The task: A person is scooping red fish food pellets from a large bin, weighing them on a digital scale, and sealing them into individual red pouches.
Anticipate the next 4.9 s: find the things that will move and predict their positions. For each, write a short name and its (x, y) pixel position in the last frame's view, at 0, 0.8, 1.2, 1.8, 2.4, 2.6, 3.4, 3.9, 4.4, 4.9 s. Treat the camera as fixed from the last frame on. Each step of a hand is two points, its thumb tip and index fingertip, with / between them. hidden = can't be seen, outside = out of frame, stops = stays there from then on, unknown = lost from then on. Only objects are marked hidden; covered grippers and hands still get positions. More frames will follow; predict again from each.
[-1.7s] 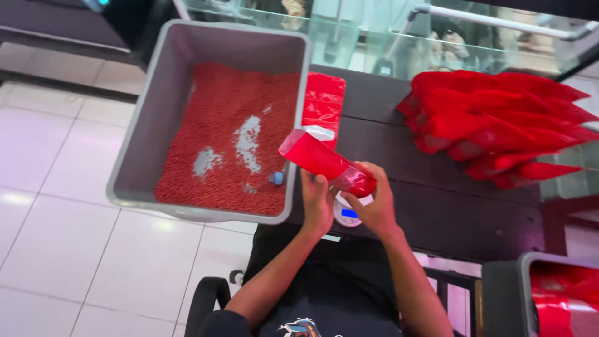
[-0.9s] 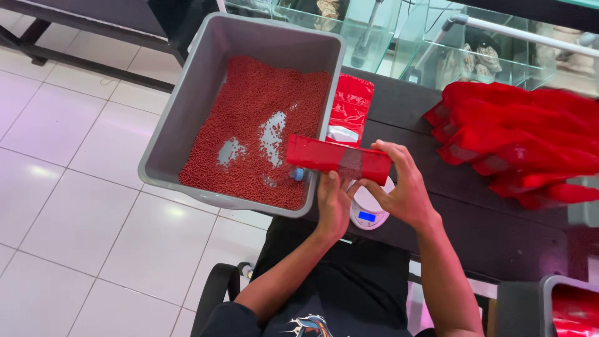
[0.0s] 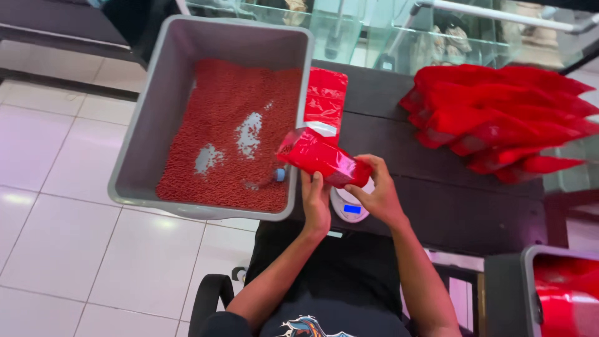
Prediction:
red pouch filled with pellets: (325, 158) (369, 177) (367, 175) (367, 175) (367, 175) (367, 175) (369, 177) (420, 185) (431, 206) (434, 206)
left hand: (318, 168)/(307, 152) (356, 182)/(359, 161) (327, 176)/(334, 159) (321, 175)/(325, 161) (325, 179)/(326, 163) (330, 181)/(329, 164) (355, 186)/(353, 166) (408, 187)/(411, 173) (424, 198)/(428, 194) (436, 198)/(438, 196)
right hand: (345, 188)/(361, 157) (355, 196)/(372, 175) (388, 184)/(387, 165) (382, 188)/(382, 169) (380, 191)/(383, 172) (378, 190)/(382, 172) (377, 188)/(382, 174) (421, 193)/(424, 183) (440, 208)/(439, 205) (441, 206)/(442, 204)

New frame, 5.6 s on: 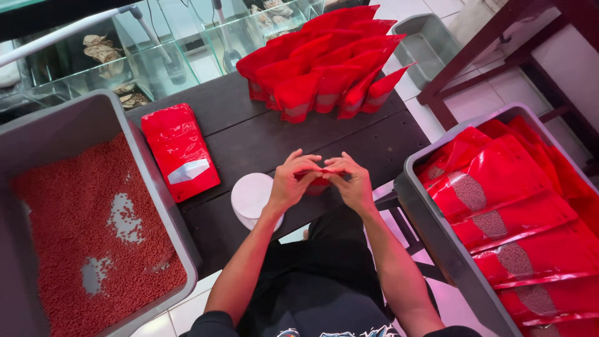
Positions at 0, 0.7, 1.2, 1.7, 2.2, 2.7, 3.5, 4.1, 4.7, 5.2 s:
red pouch filled with pellets: (318, 179) (319, 181) (318, 182) (316, 182) (317, 183) (317, 180) (317, 167) (319, 116) stops
left hand: (323, 172)/(322, 171) (314, 176)/(316, 171) (308, 177)/(311, 171) (319, 179)/(318, 171) (314, 178)/(315, 166) (312, 181)/(307, 158) (316, 181)/(309, 156) (320, 128)/(305, 110) (319, 123)/(300, 113) (321, 127)/(299, 113)
right hand: (322, 174)/(325, 172) (332, 175)/(332, 172) (338, 174)/(338, 172) (326, 184)/(328, 168) (325, 180)/(325, 169) (332, 180)/(336, 159) (319, 178)/(326, 162) (323, 130)/(330, 117) (323, 123)/(329, 110) (325, 128)/(336, 115)

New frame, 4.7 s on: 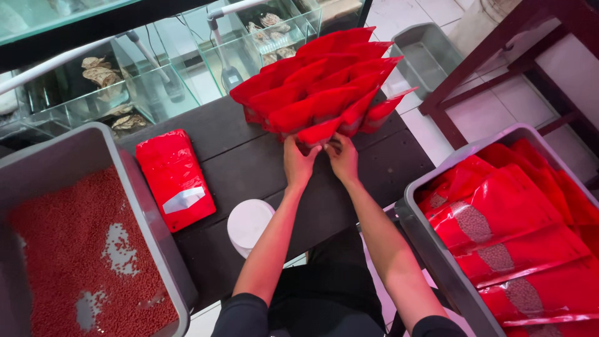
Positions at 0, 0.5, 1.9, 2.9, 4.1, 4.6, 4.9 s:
red pouch with clear window: (176, 179) (176, 179) (168, 171) (227, 190) (222, 195) (216, 212) (220, 207)
left hand: (320, 146)/(300, 136) (323, 150)/(300, 136) (192, 223)/(186, 220) (197, 222)/(199, 215) (249, 219)/(237, 205) (240, 224)/(224, 211) (238, 219)/(221, 206)
right hand: (325, 144)/(331, 131) (327, 149)/(338, 135) (198, 214)/(183, 200) (259, 183)/(263, 159) (262, 217)/(251, 209) (252, 222)/(246, 218) (249, 218)/(246, 217)

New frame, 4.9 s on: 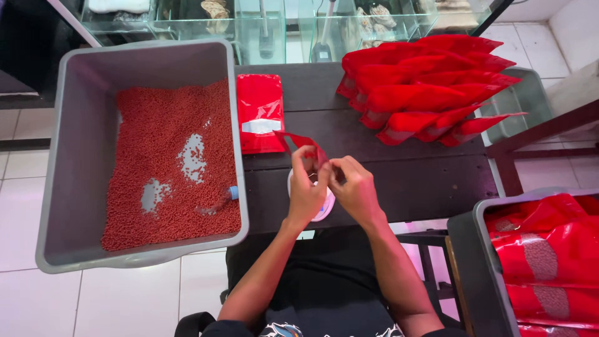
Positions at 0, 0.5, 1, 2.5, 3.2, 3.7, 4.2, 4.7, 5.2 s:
red pouch with clear window: (306, 151) (310, 152) (327, 138) (336, 149) (333, 151) (344, 152) (342, 152) (324, 150) (233, 152)
left hand: (325, 164)/(313, 147) (322, 165)/(316, 144) (345, 168)/(347, 139) (309, 135)/(294, 123) (301, 134)/(294, 130) (303, 147)/(305, 147) (358, 183)/(356, 137) (344, 171)/(311, 123) (265, 169)/(200, 133)
right hand: (331, 169)/(329, 166) (340, 170)/(338, 159) (357, 172)/(348, 161) (362, 180)/(365, 154) (348, 183)/(349, 162) (378, 163)/(367, 160) (346, 177)/(352, 171) (330, 187)/(356, 129) (243, 179)/(235, 165)

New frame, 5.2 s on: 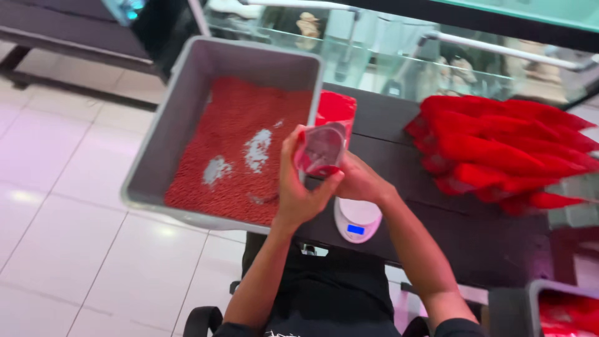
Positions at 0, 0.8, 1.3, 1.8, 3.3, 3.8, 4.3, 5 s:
red pouch with clear window: (320, 152) (191, 153) (197, 154) (232, 160) (198, 157) (190, 155) stops
clear bottle scoop with blue cap: (266, 197) (271, 188) (251, 158) (234, 142) (231, 138) (221, 111) (228, 88) (243, 94)
left hand: (342, 175)/(298, 128) (220, 161)/(173, 142) (221, 163)/(175, 144) (244, 182)/(215, 145) (218, 166)/(176, 150) (211, 162)/(166, 148) stops
right hand: (314, 179)/(310, 165) (282, 207)/(272, 197) (273, 170)/(252, 144) (256, 147)/(238, 129) (247, 140)/(238, 132) (230, 127)/(220, 113) (240, 102)/(234, 86) (260, 101)/(253, 88)

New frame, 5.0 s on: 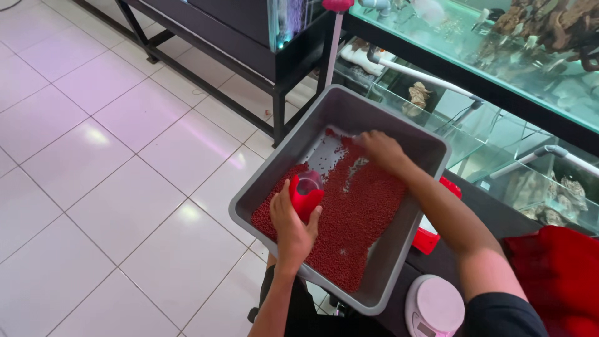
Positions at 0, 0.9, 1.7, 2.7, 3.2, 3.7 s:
red pouch with clear window: (306, 196) (321, 201) (325, 205) stops
clear bottle scoop with blue cap: (356, 144) (383, 155) (381, 166) (397, 168) (373, 214) (394, 169)
left hand: (318, 210)/(287, 182) (331, 219)/(308, 185) (334, 224)/(312, 188) stops
right hand: (367, 156)/(365, 142) (393, 166)/(388, 148) (389, 176)/(381, 167) (405, 170)/(404, 166) (376, 229)/(377, 223) (399, 183)/(400, 169)

